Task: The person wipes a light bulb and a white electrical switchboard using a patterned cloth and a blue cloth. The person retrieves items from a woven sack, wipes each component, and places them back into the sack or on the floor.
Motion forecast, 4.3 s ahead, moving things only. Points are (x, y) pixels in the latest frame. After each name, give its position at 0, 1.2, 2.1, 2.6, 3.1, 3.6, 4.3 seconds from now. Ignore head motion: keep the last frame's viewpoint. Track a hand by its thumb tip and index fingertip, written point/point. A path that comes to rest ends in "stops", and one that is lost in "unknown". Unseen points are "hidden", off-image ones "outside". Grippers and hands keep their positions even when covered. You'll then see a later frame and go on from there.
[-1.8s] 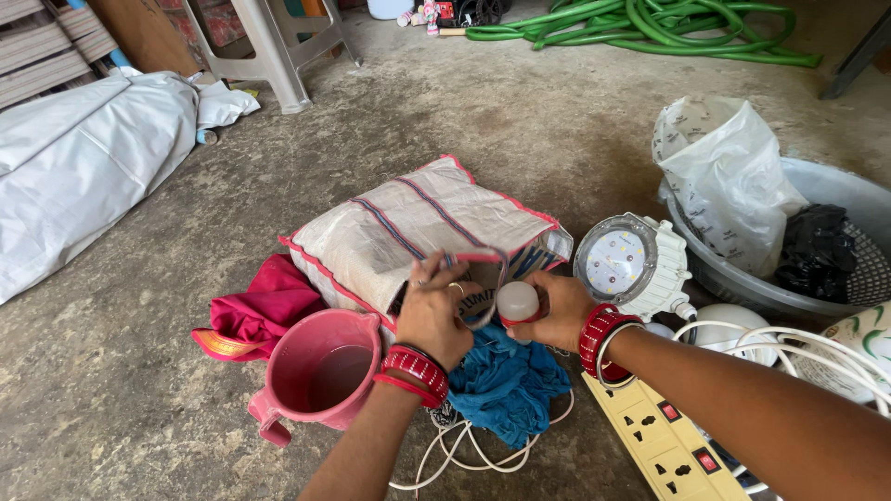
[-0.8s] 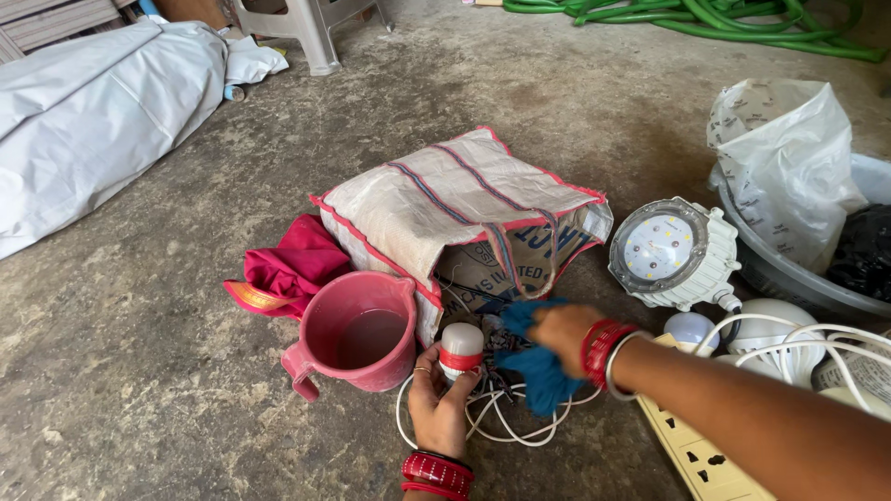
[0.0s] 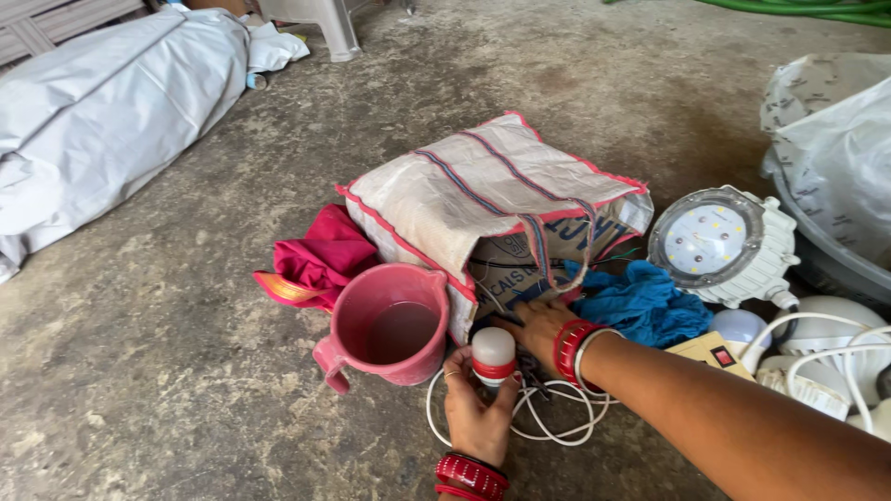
small light bulb with red band: (493, 358) (595, 326) (677, 274) (748, 345) (691, 345) (669, 320) (650, 289)
black and white patterned cloth: (526, 355) outside outside (883, 372) outside outside hidden
left hand: (514, 374)/(474, 348) (602, 325)/(610, 311) (699, 293)/(670, 250) (715, 373)/(764, 311) (703, 392)/(684, 317) (687, 353)/(654, 295) (661, 331)/(638, 270)
right hand: (542, 365)/(499, 323) (735, 253)/(696, 242) (723, 259)/(747, 249) (752, 257)/(720, 292) (776, 259)/(731, 272) (721, 291)/(704, 294) (715, 342)/(694, 319)

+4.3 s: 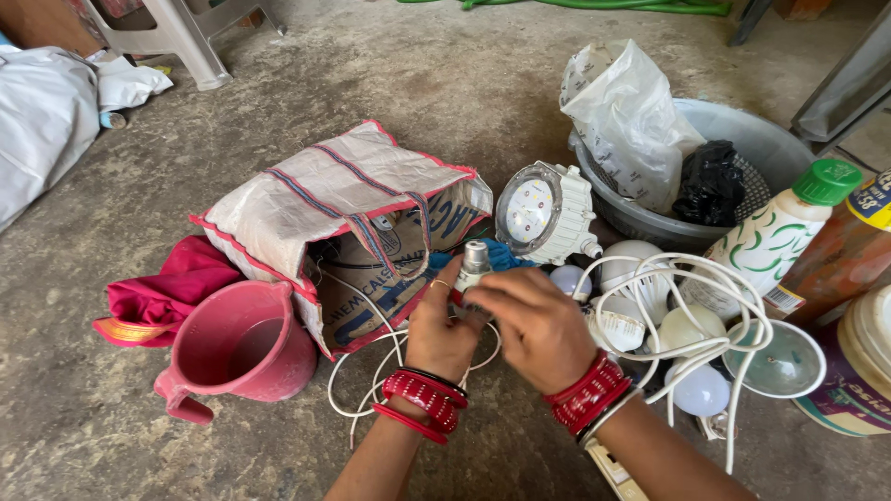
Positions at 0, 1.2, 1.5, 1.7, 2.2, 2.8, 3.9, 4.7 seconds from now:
small light bulb with red band: (473, 274) (492, 300) (475, 300) (480, 316) (498, 307) (494, 315) (411, 277) (427, 292)
black and white patterned cloth: hidden (524, 333) (546, 303) (545, 258) (539, 279) (532, 302) (488, 269) (566, 249)
left hand: (487, 310)/(462, 258) (502, 325)/(482, 272) (494, 328)/(455, 279) (496, 336)/(465, 293) (488, 338)/(500, 272) (501, 346)/(489, 289) (394, 239)/(421, 234) (415, 252)/(432, 261)
right hand: (501, 311)/(476, 295) (523, 286)/(511, 277) (554, 250)/(555, 255) (546, 221)/(545, 211) (510, 260)/(513, 269) (523, 253)/(512, 264) (519, 307)/(514, 251) (604, 200)/(550, 189)

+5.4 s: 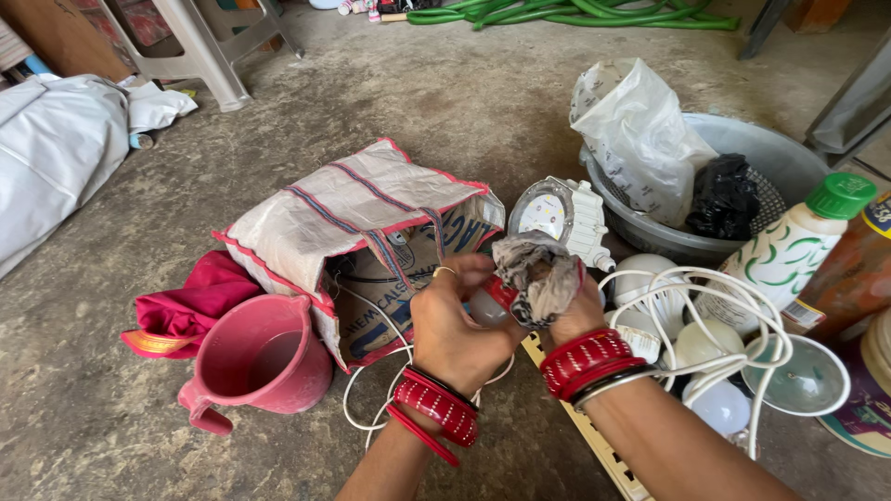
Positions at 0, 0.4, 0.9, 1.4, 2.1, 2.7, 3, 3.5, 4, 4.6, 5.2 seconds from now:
small light bulb with red band: (494, 298) (497, 305) (470, 291) (480, 278) (391, 296) (149, 334) (170, 335) (161, 336) stops
black and white patterned cloth: (537, 276) (561, 288) (568, 286) (527, 296) (500, 303) (287, 260) (267, 314) (256, 355) hidden hidden hidden
left hand: (520, 319)/(485, 265) (477, 268)/(511, 282) (454, 280)/(472, 280) (486, 287)/(467, 279) (369, 285)/(384, 280) (168, 322)/(154, 353) (188, 329)/(161, 346) (175, 330)/(153, 350) (177, 331)/(160, 348) (178, 326)/(155, 343) (181, 325)/(154, 342)
right hand: (547, 261)/(531, 254) (526, 255)/(509, 255) (550, 260)/(538, 262) (516, 277)/(522, 261) (509, 271)/(506, 256) (285, 227)/(286, 231) (250, 287)/(262, 284) (251, 359)/(244, 330) (270, 404)/(278, 384) (260, 397)/(271, 382) (259, 385)/(273, 376)

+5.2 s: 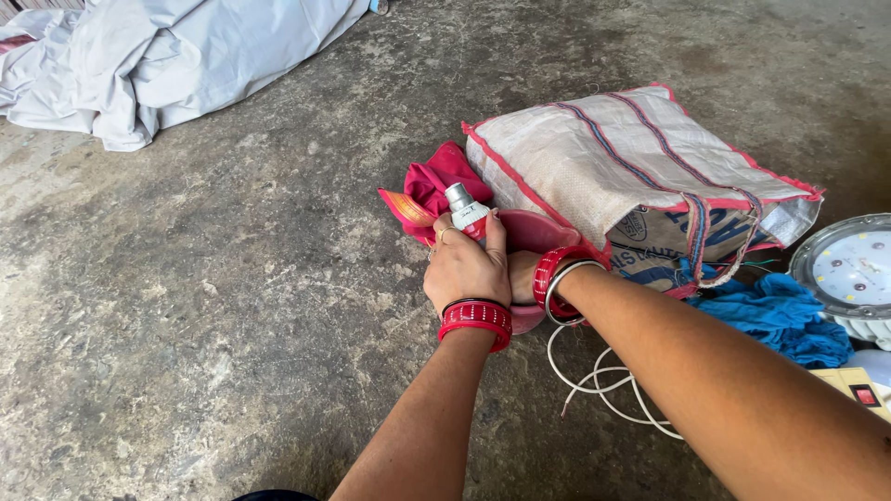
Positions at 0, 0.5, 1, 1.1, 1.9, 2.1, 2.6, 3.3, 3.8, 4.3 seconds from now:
black and white patterned cloth: hidden hidden hidden hidden (506, 246) (504, 246) (503, 249) (516, 222) (507, 173) (549, 145)
left hand: (494, 215)/(450, 219) (494, 216)/(448, 221) (493, 213)/(450, 221) (493, 213)/(450, 221) (485, 212)/(439, 218) (487, 213)/(442, 219) (488, 212)/(444, 220) (489, 216)/(446, 220) (490, 229)/(462, 209) (528, 218)/(508, 184)
right hand: (497, 297)/(505, 293) (499, 265)/(506, 270) (502, 266)/(510, 270) (502, 265)/(509, 269) (493, 271)/(496, 218) (487, 266)/(491, 212) (497, 247)/(494, 239) (516, 250)/(521, 173) (499, 184)/(519, 152) (503, 164)/(568, 155)

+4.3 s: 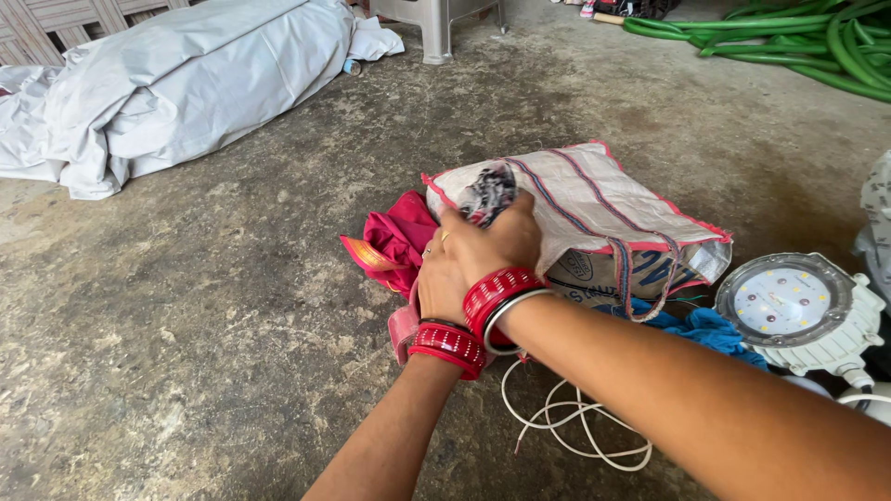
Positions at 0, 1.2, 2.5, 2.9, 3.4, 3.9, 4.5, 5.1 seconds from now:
small light bulb with red band: hidden (550, 228) (784, 276) (761, 305) (762, 290) (826, 381) (838, 409) hidden
black and white patterned cloth: (487, 195) (592, 202) (834, 332) (863, 301) (869, 338) outside outside (832, 348)
thin white cable: (571, 417) (571, 417) (571, 417) (571, 417) (571, 417) (571, 417) (571, 417) (624, 408)
left hand: (476, 259)/(458, 228) (522, 210)/(548, 199) (825, 301)/(771, 256) (797, 311)/(756, 274) (798, 307)/(753, 273) (863, 376)/(780, 356) (849, 445)/(810, 345) (626, 411)/(581, 379)
right hand: (447, 211)/(506, 202) (581, 145)/(560, 165) (821, 259)/(779, 295) (835, 261)/(803, 283) (842, 279)/(808, 289) outside outside/(890, 292) (811, 317)/(798, 319)

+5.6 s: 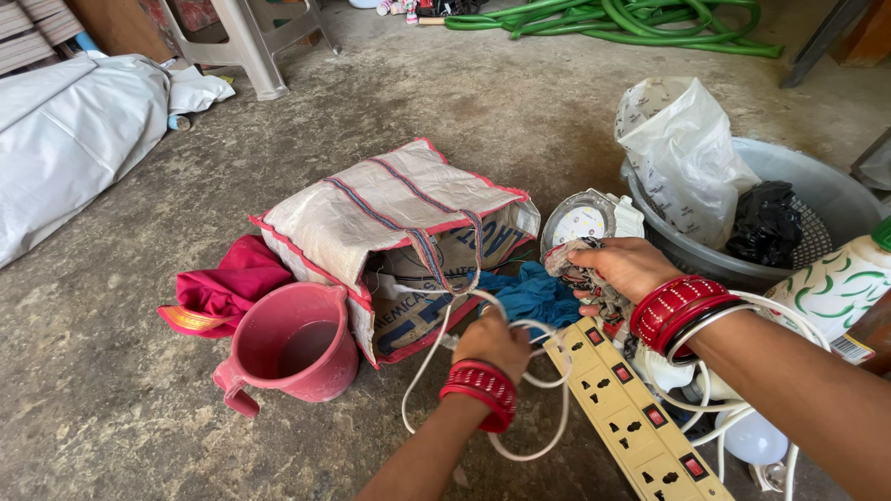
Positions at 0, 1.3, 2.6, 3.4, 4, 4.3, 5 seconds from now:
black and white patterned cloth: (582, 278) (723, 74) (496, 329) (481, 349) hidden hidden hidden
thin white cable: (494, 373) (722, 252) (664, 305) stops
woven sack with red trim: (395, 238) (395, 238) (388, 224) (375, 220) (357, 221) (347, 208) (348, 203)
left hand: (521, 330)/(500, 329) (731, 217)/(692, 204) (305, 157)/(305, 153) (264, 189)/(285, 165) (287, 176)/(291, 143) (282, 174)/(290, 122) (281, 189)/(289, 132)
right hand: (571, 255)/(571, 263) (718, 83)/(752, 56) (489, 347)/(491, 318) (451, 297)/(445, 292) (384, 247)/(384, 237) (364, 236)/(366, 216) (361, 258)/(372, 207)

